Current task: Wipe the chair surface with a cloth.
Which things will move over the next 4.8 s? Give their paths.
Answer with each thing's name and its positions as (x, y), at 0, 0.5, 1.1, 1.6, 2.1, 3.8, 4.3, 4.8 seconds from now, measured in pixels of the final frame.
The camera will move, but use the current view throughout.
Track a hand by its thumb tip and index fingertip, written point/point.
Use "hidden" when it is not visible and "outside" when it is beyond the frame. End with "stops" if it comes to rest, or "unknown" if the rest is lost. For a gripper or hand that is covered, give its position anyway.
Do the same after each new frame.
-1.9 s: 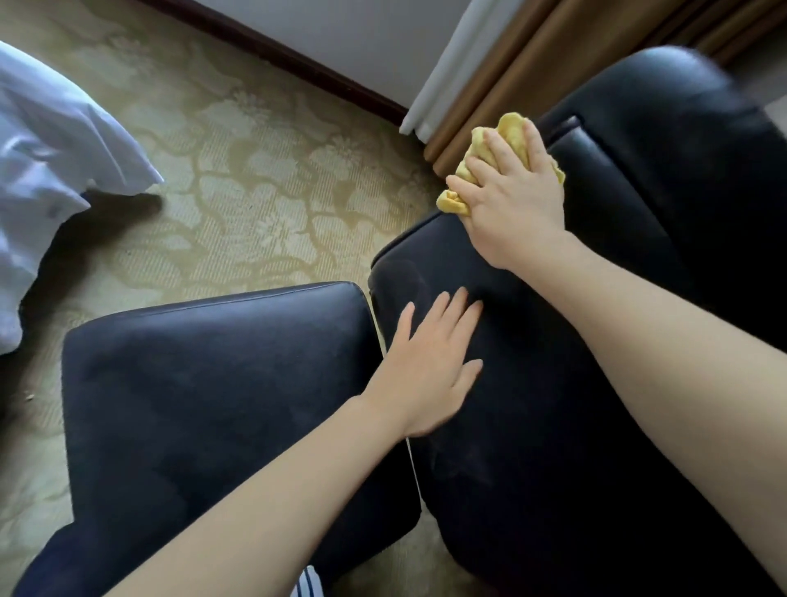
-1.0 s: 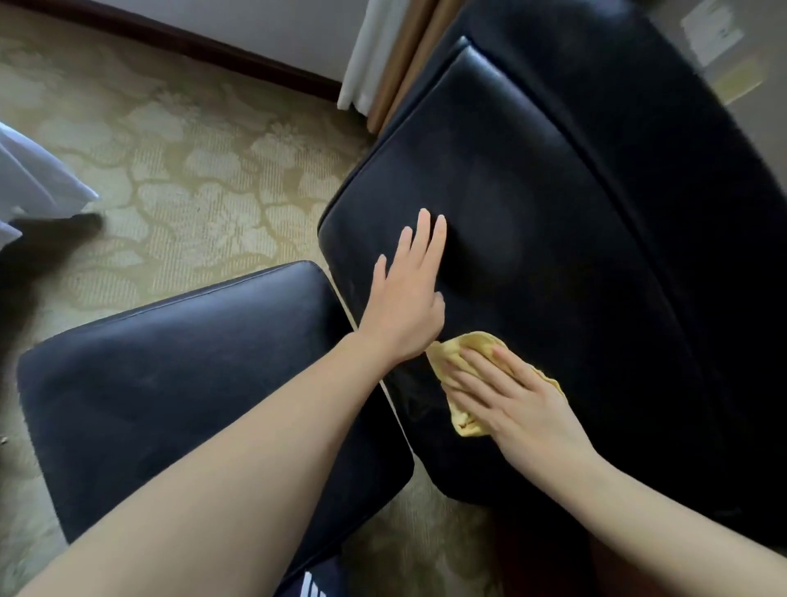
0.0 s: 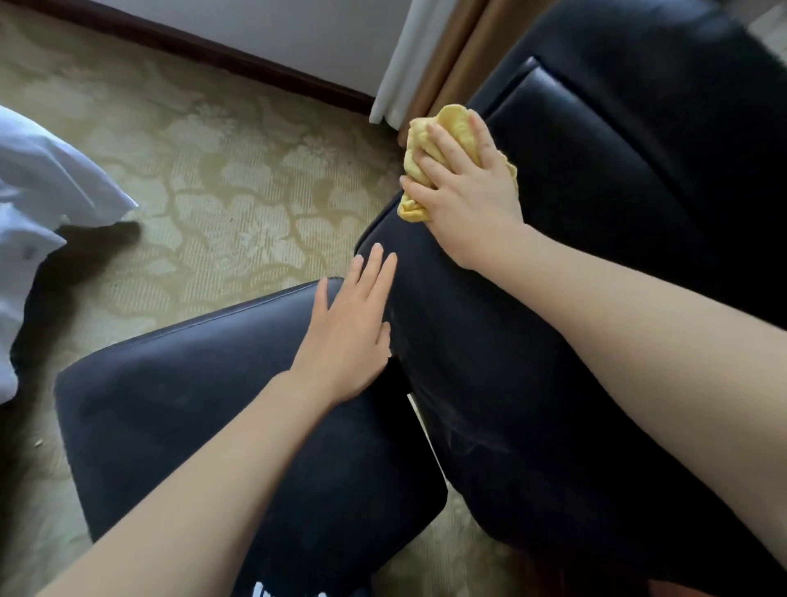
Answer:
yellow cloth: (453, 163) (419, 365) (640, 386) (535, 179) (413, 308) (379, 238) (424, 411) (557, 400)
left hand: (382, 313)/(388, 244) (372, 333)/(376, 265) (447, 346)/(478, 264) (403, 341)/(428, 262) (366, 372)/(388, 299) (324, 353)/(349, 288) (389, 354)/(427, 284) (403, 354)/(456, 279)
right hand: (424, 197)/(404, 163) (408, 359)/(407, 317) (647, 400)/(613, 368) (497, 228)/(482, 174) (397, 340)/(377, 302) (360, 245)/(350, 216) (423, 426)/(410, 393) (557, 424)/(514, 390)

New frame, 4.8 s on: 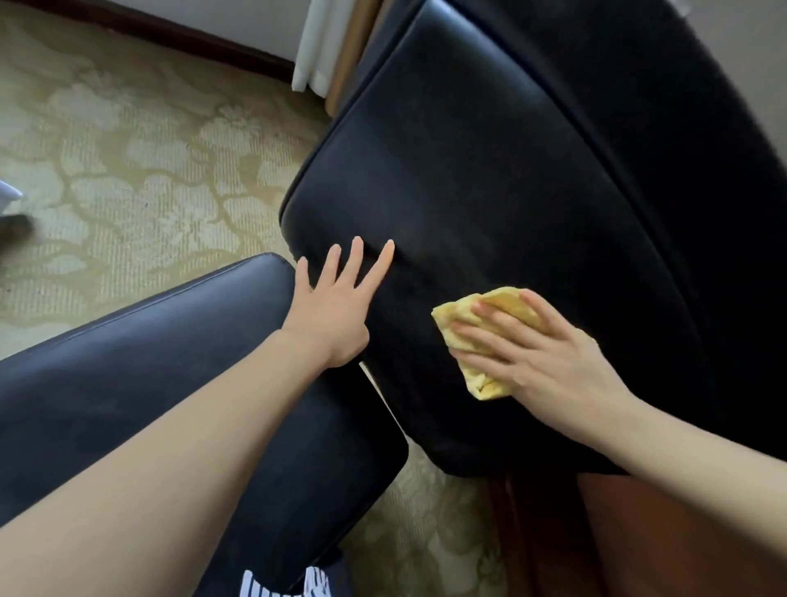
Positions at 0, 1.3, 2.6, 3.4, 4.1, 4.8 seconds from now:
yellow cloth: (492, 338) (447, 375) (292, 244) (431, 393) (322, 233) (445, 450)
left hand: (343, 316)/(387, 233) (363, 310)/(402, 221) (252, 349)/(270, 287) (344, 332)/(379, 243) (259, 329)/(282, 241) (382, 378)/(442, 294)
right hand: (494, 360)/(454, 335) (455, 392)/(421, 361) (285, 235)/(266, 227) (428, 387)/(422, 354) (333, 223)/(307, 192) (471, 441)/(460, 405)

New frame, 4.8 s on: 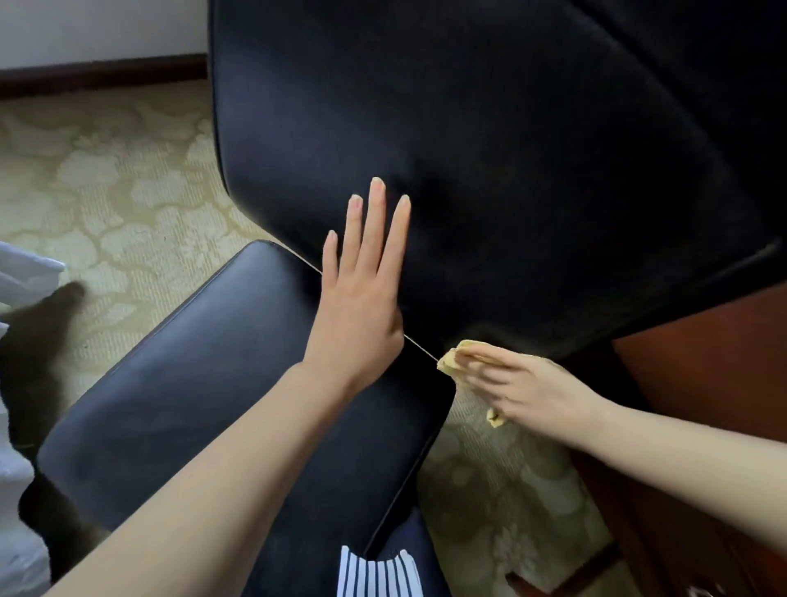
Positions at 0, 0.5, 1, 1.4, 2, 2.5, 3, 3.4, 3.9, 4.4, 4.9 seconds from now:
yellow cloth: (477, 375) (737, 133) outside outside outside outside hidden hidden hidden hidden hidden
black leather swivel chair: (412, 265) (423, 242) (453, 239) (470, 215) (507, 274) (525, 427) outside outside outside outside outside
left hand: (367, 312)/(396, 199) (403, 233)/(492, 59) outside outside outside outside unknown
right hand: (501, 359)/(483, 326) (719, 147)/(656, 104) outside outside outside unknown

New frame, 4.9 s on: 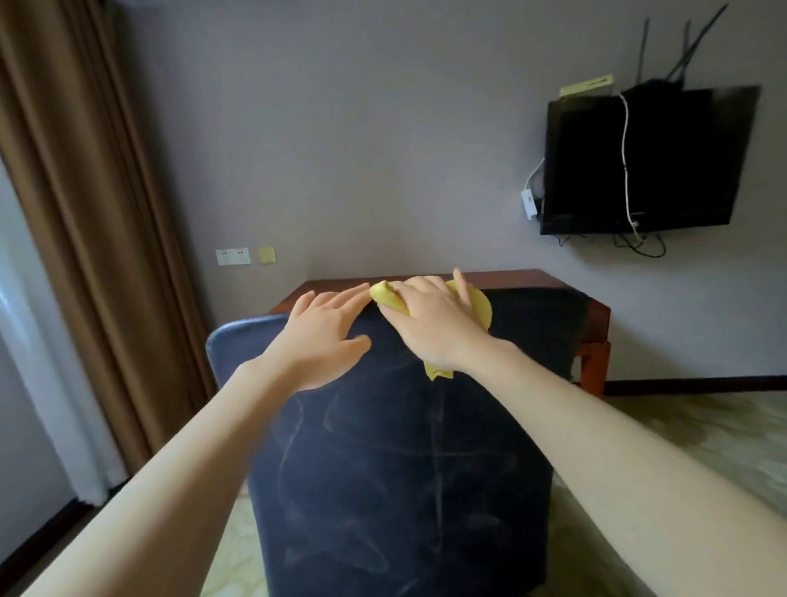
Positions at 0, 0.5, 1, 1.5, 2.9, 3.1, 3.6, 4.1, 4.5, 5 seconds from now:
yellow cloth: (440, 318) (459, 319) (574, 350) (517, 310) (452, 302) (375, 312) (368, 314) (469, 310) (417, 319) (307, 342)
black leather swivel chair: (406, 455) (390, 450) (394, 443) (390, 440) (387, 435) (386, 438) (387, 439) (387, 447) (390, 442) (394, 445)
left hand: (367, 327)/(379, 279) (323, 349)/(317, 297) (355, 347)/(338, 297) (357, 355)/(347, 297) (296, 344)/(293, 281) (264, 365)/(264, 303) (261, 377)/(260, 315) (293, 386)/(252, 306) (278, 414)/(252, 333) (266, 456)/(255, 367)
right hand: (382, 291)/(382, 281) (426, 312)/(431, 284) (592, 302)/(574, 320) (473, 289)/(475, 261) (397, 280)/(413, 286) (309, 299)/(329, 301) (308, 304)/(326, 302) (440, 278)/(450, 288) (352, 306)/(376, 295) (241, 374)/(254, 356)

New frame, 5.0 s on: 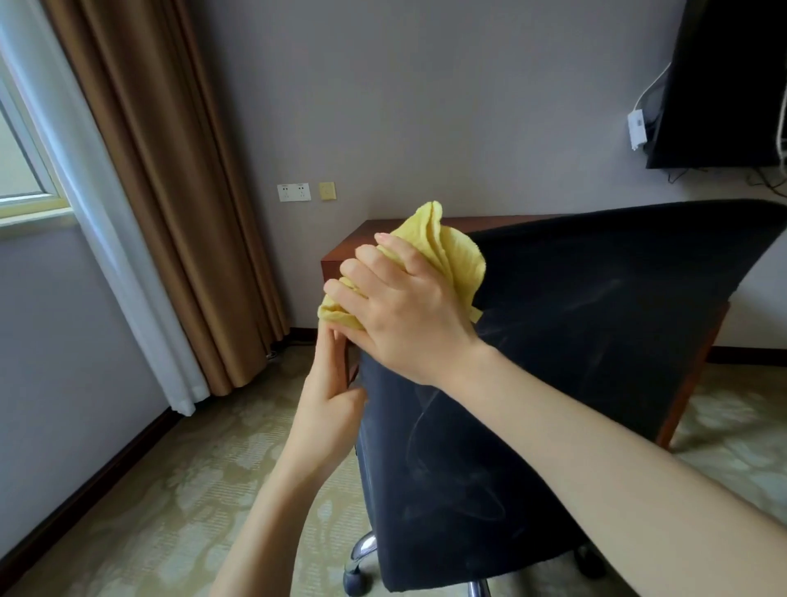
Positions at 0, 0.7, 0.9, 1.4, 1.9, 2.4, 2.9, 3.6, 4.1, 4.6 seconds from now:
yellow cloth: (412, 271) (505, 254) (567, 246) (501, 260) (441, 336) (486, 249) (565, 243) (501, 324) (406, 321) (508, 385)
black leather swivel chair: (516, 400) (530, 403) (534, 404) (535, 406) (536, 402) (532, 399) (523, 398) (519, 389) (506, 381) (492, 387)
left hand: (363, 396)/(349, 296) (441, 339)/(419, 364) (436, 347)/(411, 377) (432, 349)/(400, 380) (428, 414)/(414, 399) (430, 399)/(405, 406) (434, 399)/(403, 413) (407, 400)/(386, 399) (382, 420)/(368, 360) (397, 400)/(360, 324)
right hand: (338, 303)/(348, 284) (429, 238)/(447, 247) (535, 200)/(548, 236) (418, 265)/(421, 253) (410, 373)/(402, 352) (413, 280)/(407, 244) (501, 289)/(522, 241) (488, 347)/(458, 316) (393, 348)/(359, 321) (502, 390)/(467, 377)

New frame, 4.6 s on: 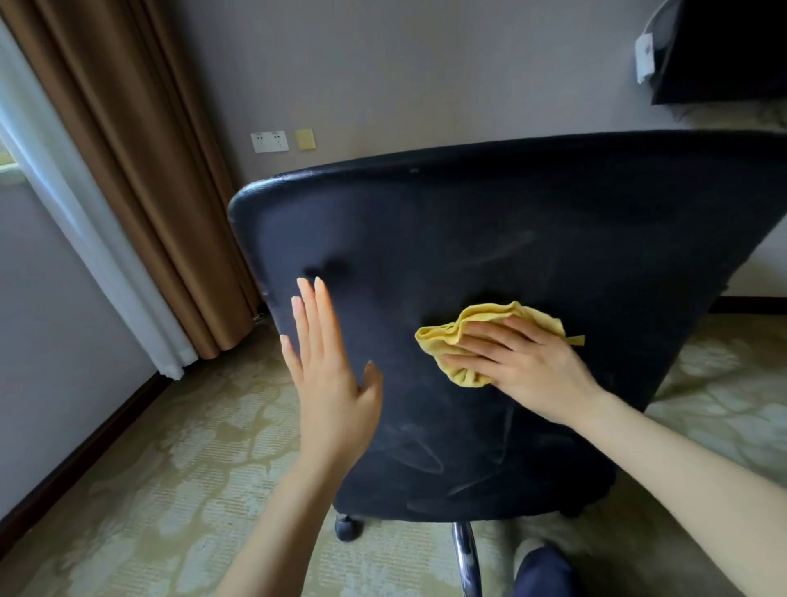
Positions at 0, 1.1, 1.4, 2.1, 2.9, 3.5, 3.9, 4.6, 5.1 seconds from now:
yellow cloth: (489, 342) (482, 346) (594, 296) (361, 239) (555, 299) (477, 198) (487, 350) (588, 161) (464, 310)
left hand: (366, 363)/(316, 280) (355, 326)/(293, 245) (362, 329)/(298, 250) (309, 341)/(261, 268) (400, 339)/(345, 245) (400, 340)/(350, 247) (409, 332)/(348, 255) (417, 327)/(364, 249) (420, 343)/(384, 269)
right hand: (483, 348)/(445, 336) (485, 353)/(439, 342) (573, 311)/(528, 290) (353, 261)/(304, 234) (554, 307)/(502, 297) (440, 222)/(414, 186) (494, 356)/(449, 334) (540, 196)/(498, 159) (451, 332)/(420, 294)

